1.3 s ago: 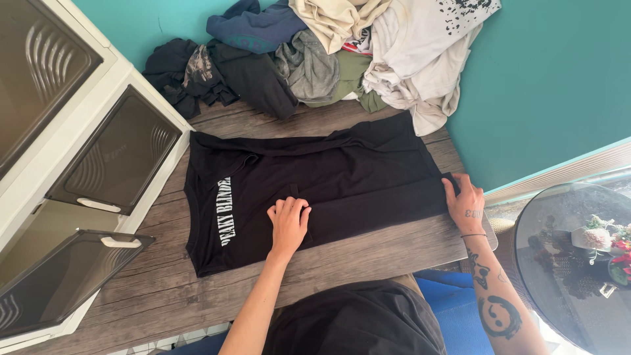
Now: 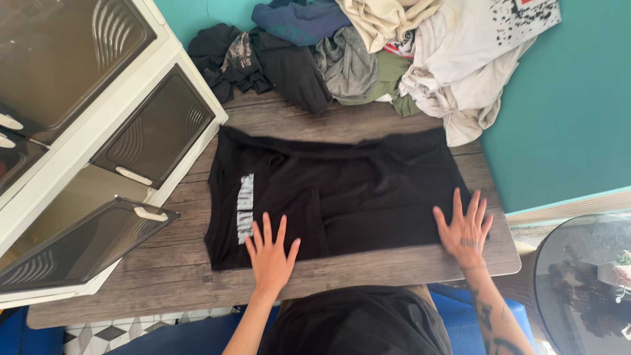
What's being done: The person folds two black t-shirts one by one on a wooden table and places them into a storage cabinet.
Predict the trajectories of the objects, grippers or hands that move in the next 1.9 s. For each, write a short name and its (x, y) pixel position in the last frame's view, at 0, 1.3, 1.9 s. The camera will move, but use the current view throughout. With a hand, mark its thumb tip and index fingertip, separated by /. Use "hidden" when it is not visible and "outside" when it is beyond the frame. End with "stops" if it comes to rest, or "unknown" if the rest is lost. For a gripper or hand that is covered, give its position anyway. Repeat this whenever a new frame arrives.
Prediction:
left hand: (298, 242)/(282, 218) (213, 114)/(214, 109) (222, 116)/(218, 106)
right hand: (435, 210)/(459, 188) (431, 108)/(432, 106) (425, 112)/(425, 103)

